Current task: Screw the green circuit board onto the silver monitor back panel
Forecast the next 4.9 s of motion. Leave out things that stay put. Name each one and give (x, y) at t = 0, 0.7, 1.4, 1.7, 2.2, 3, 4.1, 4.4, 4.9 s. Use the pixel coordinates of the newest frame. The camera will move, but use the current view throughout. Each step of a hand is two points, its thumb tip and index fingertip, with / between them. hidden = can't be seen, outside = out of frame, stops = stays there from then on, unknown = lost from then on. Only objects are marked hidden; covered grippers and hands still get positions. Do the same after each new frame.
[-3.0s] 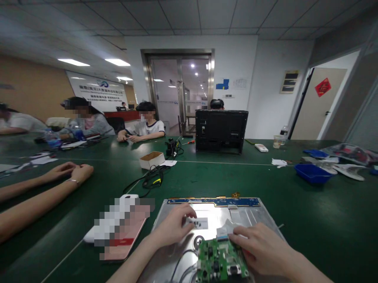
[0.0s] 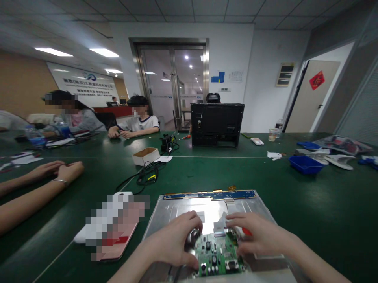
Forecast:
orange and black screwdriver: (246, 232) (260, 217) (255, 224) stops
left hand: (197, 270)/(199, 238) (189, 206)/(183, 215) (190, 220)/(192, 223) (190, 220)/(192, 223) (188, 220)/(192, 223) (188, 218)/(191, 220) (190, 215)/(188, 219) (190, 215)/(188, 220) (192, 219)/(188, 223)
right hand: (238, 254)/(225, 227) (253, 193)/(251, 204) (248, 198)/(244, 209) stops

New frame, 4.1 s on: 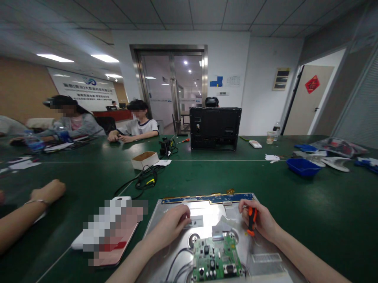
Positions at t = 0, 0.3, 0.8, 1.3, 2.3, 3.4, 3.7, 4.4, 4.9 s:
left hand: (188, 219)/(187, 223) (188, 219)/(187, 224) (191, 224)/(187, 227) (191, 225)/(187, 228) (186, 230)/(187, 229) (182, 229)/(186, 230) (182, 229)/(186, 231) (182, 230)/(186, 231) (189, 239)/(192, 240)

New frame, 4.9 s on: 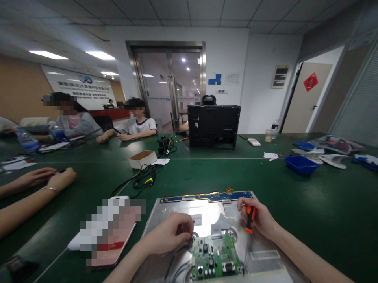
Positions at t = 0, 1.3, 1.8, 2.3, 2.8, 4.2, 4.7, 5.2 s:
orange and black screwdriver: (249, 225) (250, 221) (242, 211) (223, 200) (192, 207) stops
right hand: (244, 199)/(240, 210) (245, 196)/(242, 207) (243, 192)/(243, 205) (220, 196)/(219, 195) (190, 214)/(185, 202) (192, 214)/(186, 200) (192, 215)/(186, 200) (192, 218)/(187, 204)

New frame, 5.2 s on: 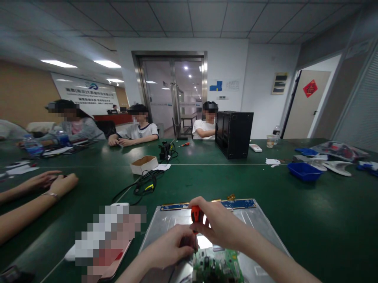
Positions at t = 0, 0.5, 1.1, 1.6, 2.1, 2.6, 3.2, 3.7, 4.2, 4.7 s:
right hand: (194, 228)/(189, 213) (193, 233)/(188, 218) (195, 229)/(188, 215) (202, 231)/(187, 214) (191, 231)/(189, 218) (196, 225)/(190, 213) stops

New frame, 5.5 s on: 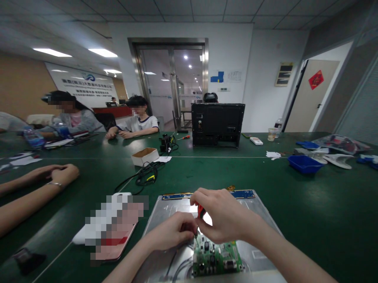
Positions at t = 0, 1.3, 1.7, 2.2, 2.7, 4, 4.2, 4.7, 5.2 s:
right hand: (198, 221)/(193, 211) (192, 216)/(198, 211) (197, 215)/(193, 206) (201, 215)/(194, 208) (203, 217)/(194, 207) (201, 217)/(191, 206) (190, 217)/(197, 211) (197, 214)/(194, 207) (196, 214)/(195, 206)

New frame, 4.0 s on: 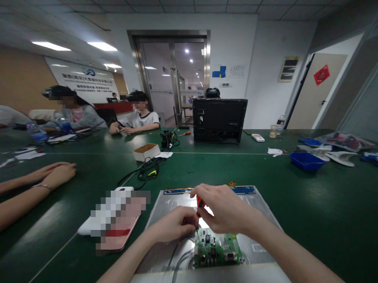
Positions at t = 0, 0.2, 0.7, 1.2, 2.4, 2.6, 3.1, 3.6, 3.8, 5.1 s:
right hand: (202, 211)/(192, 200) (191, 211)/(198, 206) (198, 208)/(195, 201) (197, 208)/(197, 200) (197, 206)/(198, 199) (193, 209)/(199, 202) (194, 203)/(200, 200) (197, 205)/(195, 198) (193, 208)/(200, 201) (196, 204)/(197, 199)

